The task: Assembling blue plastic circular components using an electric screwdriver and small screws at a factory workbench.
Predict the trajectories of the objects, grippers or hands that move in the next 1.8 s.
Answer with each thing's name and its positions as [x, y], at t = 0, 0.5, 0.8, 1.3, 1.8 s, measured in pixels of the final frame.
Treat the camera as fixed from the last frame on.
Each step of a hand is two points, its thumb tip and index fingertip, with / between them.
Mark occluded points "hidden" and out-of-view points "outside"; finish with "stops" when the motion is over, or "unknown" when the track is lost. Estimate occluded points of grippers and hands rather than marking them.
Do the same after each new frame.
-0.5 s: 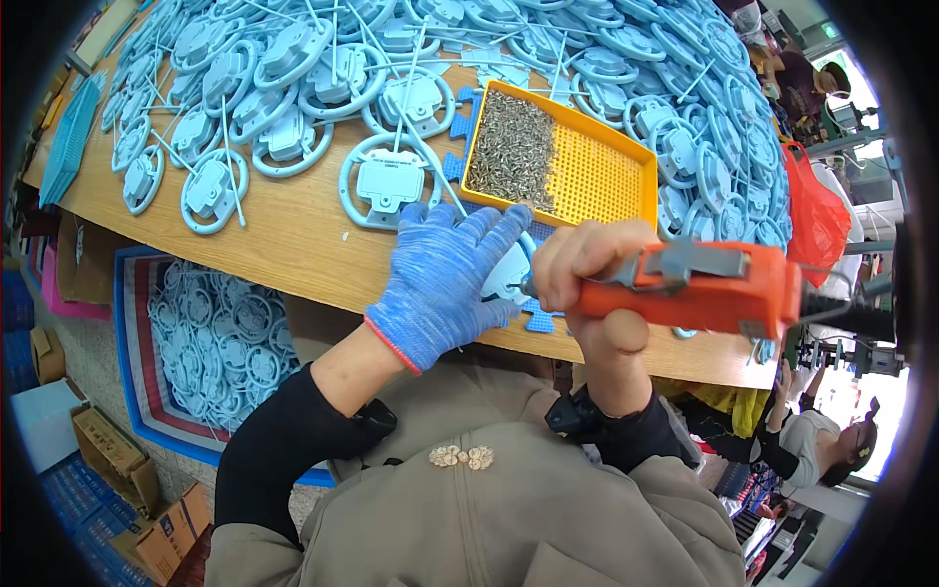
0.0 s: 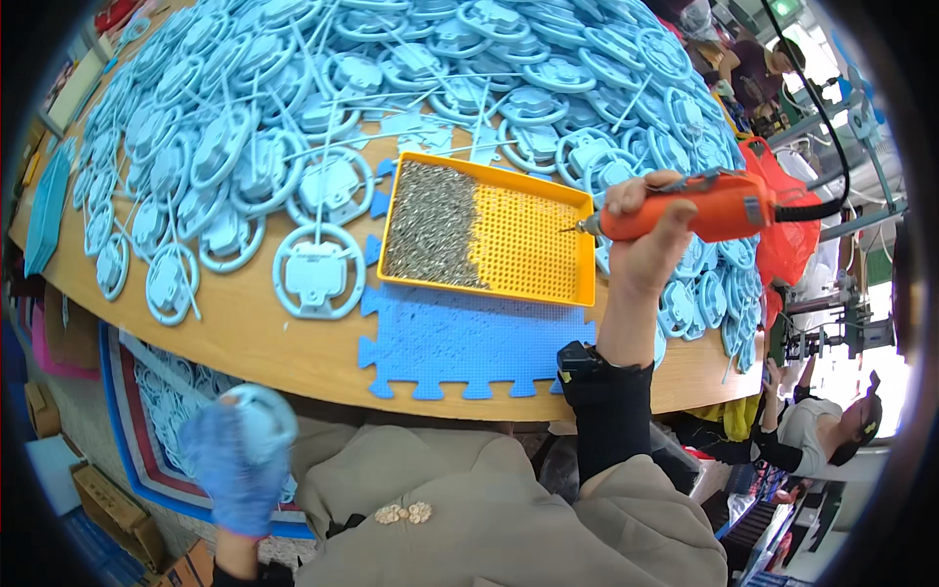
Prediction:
orange electric screwdriver: [682, 208] [672, 191] [668, 188] [679, 269] [531, 383]
light blue plastic wheel component with rod: [318, 271] [319, 277] [315, 301] [416, 336] [412, 338]
left hand: [280, 449]/[243, 406] [313, 322]/[328, 243] [315, 332]/[311, 248] [423, 362]/[409, 276] [428, 363]/[411, 279]
right hand: [687, 214]/[652, 176] [668, 186]/[648, 168] [661, 182]/[639, 166] [755, 330]/[665, 210] [505, 470]/[457, 348]

